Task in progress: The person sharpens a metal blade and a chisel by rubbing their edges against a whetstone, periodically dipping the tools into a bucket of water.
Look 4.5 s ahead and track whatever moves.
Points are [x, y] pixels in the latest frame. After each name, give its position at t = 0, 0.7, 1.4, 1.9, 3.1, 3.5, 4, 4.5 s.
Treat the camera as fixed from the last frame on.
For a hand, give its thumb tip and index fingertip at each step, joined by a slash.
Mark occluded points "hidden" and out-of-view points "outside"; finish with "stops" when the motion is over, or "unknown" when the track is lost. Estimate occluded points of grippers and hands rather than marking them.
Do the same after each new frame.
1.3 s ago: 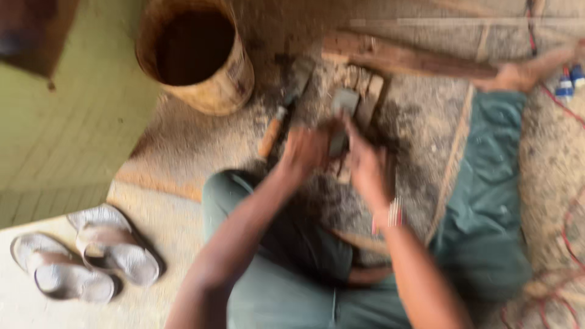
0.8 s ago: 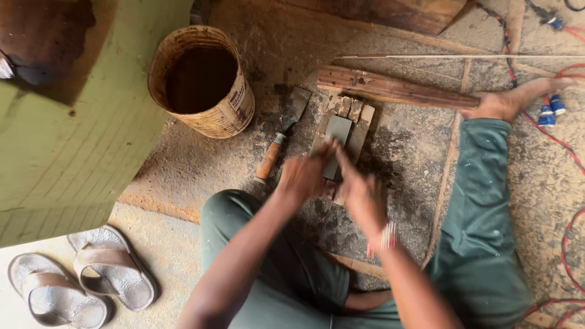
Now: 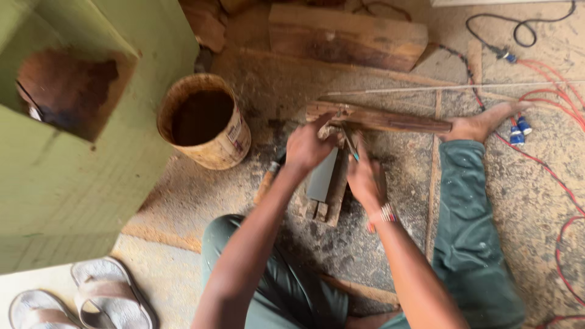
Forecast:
narrow chisel with teal collar: [354, 154] [365, 241] [370, 243] [369, 242] [366, 257] [365, 257] [363, 233] [390, 238]
wide chisel with wooden handle: [272, 171] [272, 171] [272, 171] [272, 171] [275, 156] [267, 165] [348, 186] [393, 205]
grey whetstone: [322, 174] [322, 174] [322, 174] [322, 174] [322, 174] [322, 174] [322, 174] [319, 158]
left hand: [340, 138]/[329, 123] [353, 217]/[354, 210] [363, 210]/[349, 186] [354, 208]/[347, 194] [270, 171]/[254, 171] [277, 167]/[272, 181] [340, 205]/[345, 208] [329, 171]/[302, 163]
right hand: [352, 158]/[358, 133] [359, 244]/[368, 221] [363, 247]/[373, 226] [361, 246]/[368, 227] [364, 236]/[360, 230] [360, 234]/[361, 230] [344, 230]/[359, 215] [368, 230]/[385, 218]

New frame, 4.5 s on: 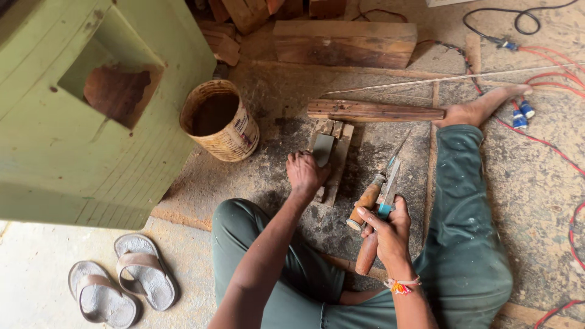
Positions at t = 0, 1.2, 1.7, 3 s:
narrow chisel with teal collar: [381, 216] [370, 225] [368, 225] [245, 98]
wide chisel with wooden handle: [378, 183] [348, 193] [346, 193] [193, 153]
left hand: [331, 164]/[307, 158] [229, 122]/[213, 116] [222, 116]/[209, 106] [209, 141]/[197, 131]
right hand: [360, 209]/[377, 199] [354, 221]/[363, 209] [353, 220]/[365, 212] [256, 98]/[250, 93]

